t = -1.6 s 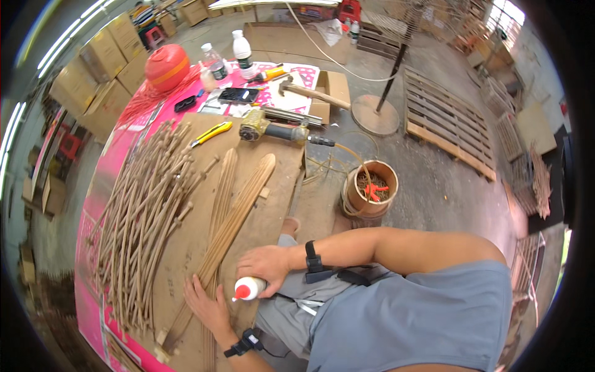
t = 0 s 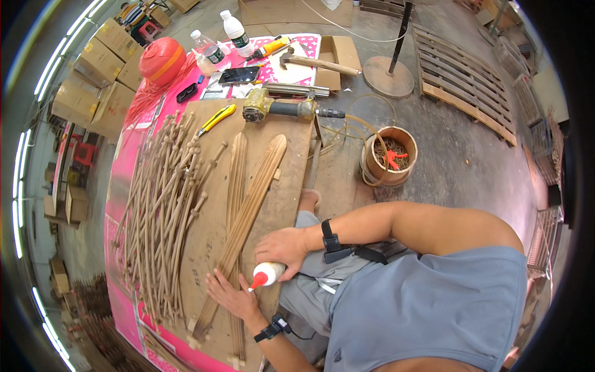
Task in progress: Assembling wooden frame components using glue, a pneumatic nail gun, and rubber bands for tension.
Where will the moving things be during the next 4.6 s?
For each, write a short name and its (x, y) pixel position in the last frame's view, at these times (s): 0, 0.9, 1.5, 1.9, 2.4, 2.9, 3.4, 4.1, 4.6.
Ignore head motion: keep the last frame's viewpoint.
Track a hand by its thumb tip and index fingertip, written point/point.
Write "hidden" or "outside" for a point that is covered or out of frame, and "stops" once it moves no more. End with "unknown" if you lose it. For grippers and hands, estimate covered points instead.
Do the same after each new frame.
white glue bottle with red nozzle: (267, 273) (267, 257) (270, 260) (268, 257) (263, 256) (264, 255) (265, 253) (267, 252) (269, 249)
wooden rod with knob and collar: hidden hidden hidden hidden (187, 339) (226, 294) (224, 283) (228, 280) (232, 266)
left hand: (240, 275)/(214, 270) (219, 286)/(204, 280) (153, 254)/(146, 250) (106, 303)/(98, 300) outside (229, 336)/(221, 334) (234, 326)/(227, 322) (234, 316)/(227, 317) (240, 290)/(232, 290)
right hand: (281, 279)/(262, 265) (278, 269)/(259, 255) (279, 268)/(259, 251) (275, 267)/(258, 250) (273, 265)/(256, 248) (274, 264)/(256, 247) (276, 264)/(257, 246) stops

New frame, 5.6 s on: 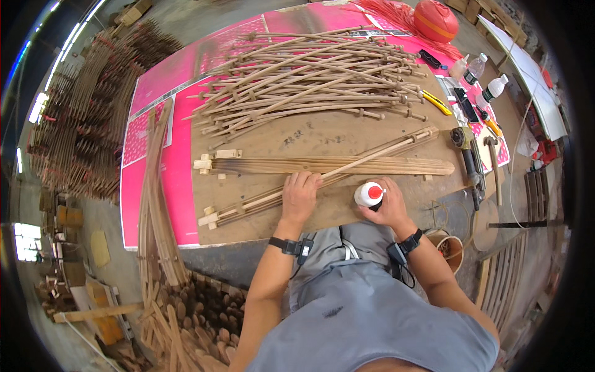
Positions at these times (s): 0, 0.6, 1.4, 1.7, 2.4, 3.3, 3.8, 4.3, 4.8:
white glue bottle with red nozzle: (369, 194) (368, 195) (368, 195) (357, 197) (357, 195) (353, 195) (366, 187) (452, 163) (440, 160)
wooden rod with knob and collar: (325, 176) (321, 175) (325, 175) (331, 170) (344, 163) (334, 163) stops
left hand: (321, 183)/(318, 177) (316, 185)/(310, 175) (313, 185)/(312, 178) (303, 186)/(299, 178) (301, 184)/(299, 177) stops
right hand: (363, 206)/(371, 184) (360, 207)/(369, 184) (361, 208)/(371, 185) (352, 209)/(361, 186) (352, 208)/(362, 186) (367, 194)/(339, 212) (374, 181)/(360, 182) (441, 164)/(454, 157) (426, 161)/(444, 154)

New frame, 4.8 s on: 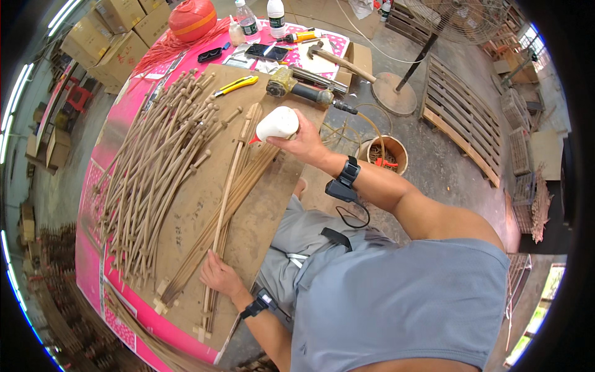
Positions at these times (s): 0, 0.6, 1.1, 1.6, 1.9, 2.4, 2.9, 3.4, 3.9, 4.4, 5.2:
white glue bottle with red nozzle: (277, 126) (284, 110) (276, 124) (270, 124) (268, 124) (267, 124) (265, 134) (247, 191) (246, 190) (248, 195) (217, 297)
wooden rod with knob and collar: (222, 212) (223, 212) (223, 210) (222, 211) (221, 211) (221, 211) (223, 214) (223, 219) (223, 224) (222, 229) (208, 241)
left hand: (215, 255)/(208, 251) (214, 254)/(209, 251) (215, 254)/(209, 251) (215, 254)/(208, 252) (215, 255)/(208, 251) (215, 254)/(209, 251) (217, 255)/(210, 251) (219, 253)/(211, 248) (221, 251)/(214, 247) (221, 250)/(213, 246) (217, 240)/(207, 238)
right hand: (267, 142)/(278, 115) (278, 124)/(281, 100) (265, 139)/(277, 115) (260, 138)/(271, 115) (258, 139)/(269, 115) (257, 139)/(266, 115) (257, 150)/(265, 123) (246, 211)/(247, 179) (243, 210)/(244, 181) (248, 213)/(244, 182) (230, 305)/(205, 287)

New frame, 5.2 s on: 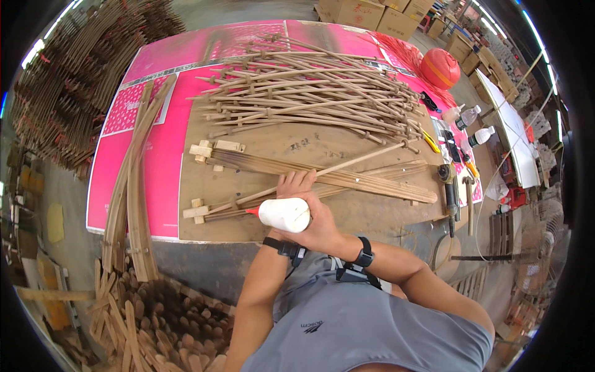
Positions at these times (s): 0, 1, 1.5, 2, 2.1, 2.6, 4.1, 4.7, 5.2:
white glue bottle with red nozzle: (284, 215) (263, 224) (273, 222) (352, 207) (349, 212) (355, 208) stops
wooden rod with knob and collar: (311, 176) (311, 175) (315, 176) (318, 186) (319, 186) (332, 182) (340, 183) (331, 187) (331, 187)
pneumatic nail gun: (451, 190) (451, 190) (451, 190) (451, 190) (451, 190) (451, 190) (450, 188) (452, 172) (400, 179)
left hand: (315, 185)/(315, 174) (315, 179)/(315, 170) (317, 185)/(317, 172) (314, 192)/(315, 183) (312, 193)/(314, 184) (297, 192)/(300, 185) (303, 194)/(306, 187) (309, 196)/(310, 189) (308, 195)/(312, 188)
right hand: (275, 230)/(287, 197) (269, 231)/(272, 209) (275, 230)/(283, 207) (363, 200)/(343, 204) (357, 203)/(336, 213) (353, 208)/(333, 220) (437, 189)/(451, 181) (442, 177)/(448, 175) (389, 189)/(389, 181)

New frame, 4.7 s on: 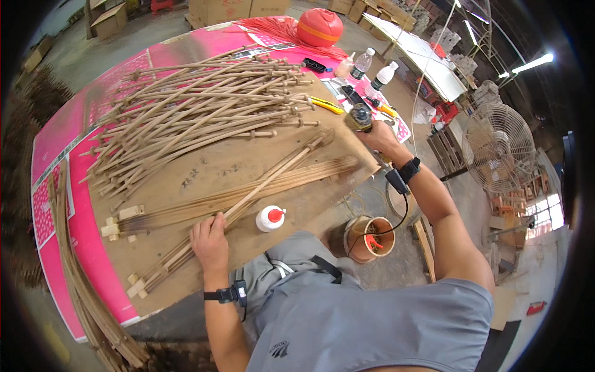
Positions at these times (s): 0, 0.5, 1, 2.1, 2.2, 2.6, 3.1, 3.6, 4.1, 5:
wooden rod with knob and collar: (240, 205) (239, 205) (238, 207) (237, 210) (236, 211) (237, 206) (242, 199) (248, 190) (247, 195) (247, 195)
pneumatic nail gun: (364, 127) (303, 167) (300, 168) (282, 179) (282, 180) (292, 172) (360, 136) (358, 138) (365, 141) (365, 141)
left hand: (224, 222)/(221, 216) (223, 222)/(222, 214) (224, 222)/(221, 215) (225, 225)/(223, 219) (225, 225)/(223, 218) (224, 221)/(222, 215) (221, 220)/(218, 214) (211, 225)/(207, 214) (178, 176)/(170, 169) (162, 113)/(158, 105)
right hand: (356, 136)/(362, 131) (298, 180)/(297, 170) (296, 181)/(295, 169) (281, 197)/(282, 183) (281, 197)/(282, 183) (284, 187)/(291, 177) (360, 145)/(359, 133) (356, 151)/(357, 132) (281, 230)/(277, 205) (266, 242)/(261, 217)

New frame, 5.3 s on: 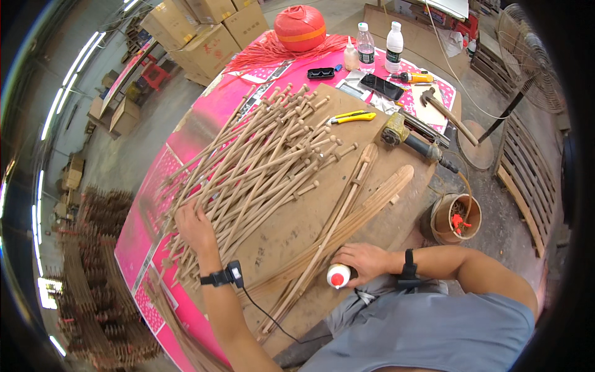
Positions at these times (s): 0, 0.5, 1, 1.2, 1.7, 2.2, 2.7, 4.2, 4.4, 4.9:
white glue bottle with red nozzle: (338, 275) (338, 274) (336, 271) (336, 272) (338, 270) (338, 269) (339, 271) (384, 235) (415, 207) (428, 197)
wooden rod with knob and collar: hidden (246, 205) (314, 238) (309, 243) (306, 249) (307, 249) (306, 250) (318, 234) stops
left hand: (200, 208)/(194, 203) (221, 270)/(217, 264) (270, 273)/(268, 266) (277, 271)/(274, 264) (296, 261)/(294, 254) (299, 259)/(297, 254) (296, 262)/(295, 256) (283, 264)/(281, 259) stops
right hand: (345, 284)/(334, 264) (341, 282)/(332, 261) (339, 279)/(333, 257) (341, 279)/(332, 257) (344, 276)/(335, 253) (345, 274)/(336, 252) (346, 277)/(336, 252) (375, 239)/(368, 229) (399, 219)/(398, 196) (410, 205)/(425, 181)

